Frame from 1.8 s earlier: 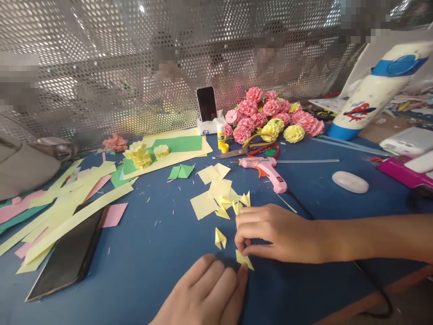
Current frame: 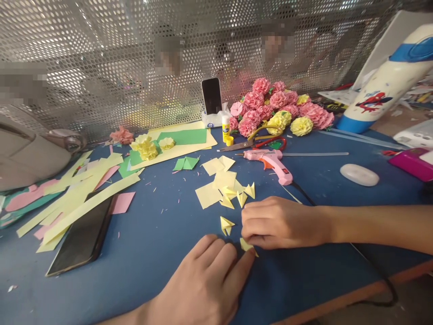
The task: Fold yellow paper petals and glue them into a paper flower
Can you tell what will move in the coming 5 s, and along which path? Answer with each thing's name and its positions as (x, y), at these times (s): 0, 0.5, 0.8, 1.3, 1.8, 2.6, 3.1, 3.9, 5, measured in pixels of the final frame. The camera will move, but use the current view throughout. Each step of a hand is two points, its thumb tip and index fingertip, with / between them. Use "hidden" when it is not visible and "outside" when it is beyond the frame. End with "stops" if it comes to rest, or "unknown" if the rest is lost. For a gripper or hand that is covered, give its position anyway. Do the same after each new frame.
yellow glue stick: (226, 129) (226, 129) (226, 129) (226, 129) (226, 129) (226, 129) (224, 124) (255, 218) (254, 237)
left hand: (243, 276)/(256, 252) (244, 274)/(256, 252) (244, 275)/(257, 253) (245, 273)/(256, 254) (245, 272)/(256, 253) (247, 276)/(260, 253) (252, 273)/(258, 257) (246, 271)/(254, 258) (245, 274)/(254, 258)
right hand: (249, 241)/(252, 244) (255, 243)/(263, 246) (252, 239)/(258, 246) (246, 244)/(245, 243) (245, 246)/(247, 248) (233, 148)/(228, 146) (220, 131)/(222, 127) (258, 235)/(242, 211) (251, 254)/(242, 249)

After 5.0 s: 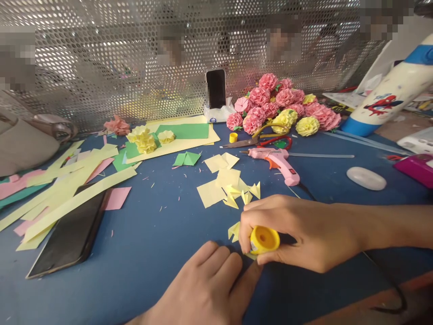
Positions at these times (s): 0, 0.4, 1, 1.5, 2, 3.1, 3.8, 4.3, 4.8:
yellow glue stick: (263, 241) (262, 243) (259, 241) (263, 236) (259, 243) (311, 184) (254, 163) (257, 163) (258, 159)
folded yellow paper petal: (234, 232) (234, 232) (234, 232) (234, 232) (234, 232) (234, 232) (234, 232) (237, 240) (228, 202)
left hand: (252, 279)/(260, 262) (251, 280)/(260, 263) (249, 279)/(259, 263) (247, 283)/(260, 262) (247, 282)/(258, 263) (249, 282)/(260, 259) (229, 221)/(244, 222) (235, 230)/(246, 234) (230, 208)/(235, 210)
right hand: (260, 259)/(251, 254) (260, 258)/(252, 255) (257, 262)/(247, 256) (259, 251)/(253, 248) (256, 259)/(244, 254) (294, 205)/(299, 188) (252, 169)/(244, 159) (257, 164)/(252, 144) (254, 211)/(249, 189)

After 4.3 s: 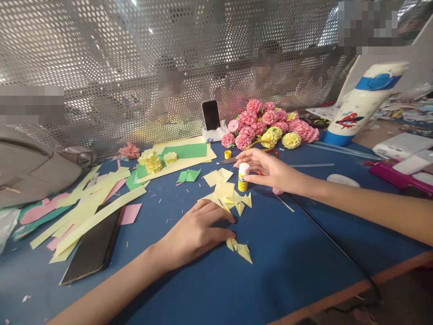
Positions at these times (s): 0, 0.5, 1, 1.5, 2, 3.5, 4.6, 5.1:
folded yellow paper petal: (232, 244) (222, 211) (225, 213) (222, 211) (222, 211) (224, 217) (225, 231) (231, 234)
left hand: (229, 235)/(239, 238) (223, 216)/(228, 217) (235, 221)/(236, 221) (233, 212)/(233, 221) (232, 214)/(232, 223) (227, 215)/(230, 226) (225, 216)/(228, 233) (231, 222)/(235, 229)
right hand: (243, 178)/(239, 162) (237, 215)/(233, 198) (222, 213)/(226, 209) (226, 209)/(225, 209) (229, 212)/(228, 216) (223, 222)/(228, 215) (230, 230)/(224, 229) (231, 230)/(229, 233)

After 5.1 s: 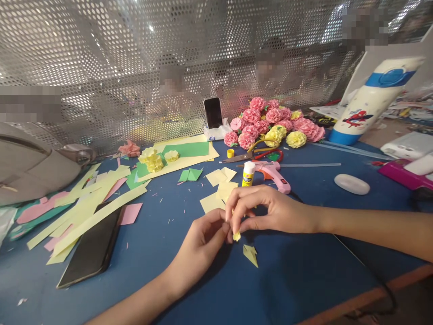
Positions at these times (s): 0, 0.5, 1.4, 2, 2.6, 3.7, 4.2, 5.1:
folded yellow paper petal: (250, 255) (250, 255) (250, 255) (250, 255) (250, 255) (222, 220) (217, 219) (223, 227)
folded yellow paper petal: (237, 237) (232, 222) (237, 240) (239, 247) (242, 225) (234, 212) (233, 219) (229, 227)
left hand: (237, 223)/(240, 231) (235, 227)/(238, 243) (231, 239)/(250, 241) (234, 244)/(247, 246) (258, 274)/(261, 246) (229, 225)/(231, 217) (221, 222)/(223, 218) (223, 225)/(231, 221)
right hand: (237, 233)/(235, 236) (235, 228)/(229, 220) (241, 240)/(234, 242) (238, 244)/(238, 236) (242, 225)/(241, 226) (234, 212)/(235, 214) (235, 220)/(236, 220) (228, 229)/(236, 228)

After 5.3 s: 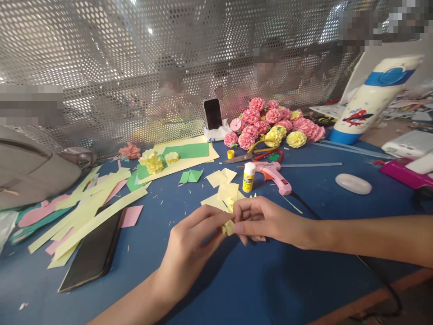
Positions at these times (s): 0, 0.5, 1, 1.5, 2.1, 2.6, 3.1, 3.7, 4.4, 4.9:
folded yellow paper petal: (225, 229) (228, 220) (231, 221) (233, 224) (236, 232) (234, 230) (231, 225) (233, 226) (236, 230) (237, 231)
left hand: (226, 228)/(239, 222) (228, 223)/(235, 242) (242, 224)/(249, 255) (245, 225)/(256, 254) (246, 230)/(252, 264) (245, 229)/(252, 259) (240, 230)/(249, 247) (237, 228)/(243, 248) (247, 233)/(255, 249) (241, 225)/(253, 238)
right hand: (230, 231)/(240, 228) (235, 220)/(242, 218) (239, 228)/(233, 221) (240, 226)/(243, 229) (239, 234)/(241, 234) (238, 232)/(242, 235) (246, 229)/(235, 228) (241, 229)/(240, 229) (244, 229)/(242, 231) (241, 235)/(243, 229)

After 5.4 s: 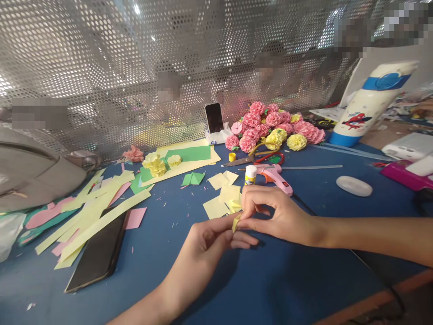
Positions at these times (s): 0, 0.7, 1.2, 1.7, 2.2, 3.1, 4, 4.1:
yellow glue stick: (250, 178) (250, 178) (250, 178) (250, 178) (250, 178) (250, 178) (247, 177) (253, 201)
folded yellow paper petal: (235, 223) (238, 233) (246, 261) stops
folded yellow paper petal: (235, 223) (238, 233) (246, 261) stops
left hand: (244, 228)/(258, 223) (244, 240)/(237, 210) (263, 309)/(258, 269) (261, 303)/(257, 270) (259, 304)/(256, 275) (256, 295)/(256, 277) (254, 291)/(258, 273) (253, 291)/(257, 272)
right hand: (237, 224)/(252, 224) (239, 232)/(242, 234) (252, 262)/(247, 260) (248, 255)/(253, 258) (255, 259)/(266, 267) (258, 270)/(268, 269) (252, 186)/(238, 177) (255, 205)/(240, 195)

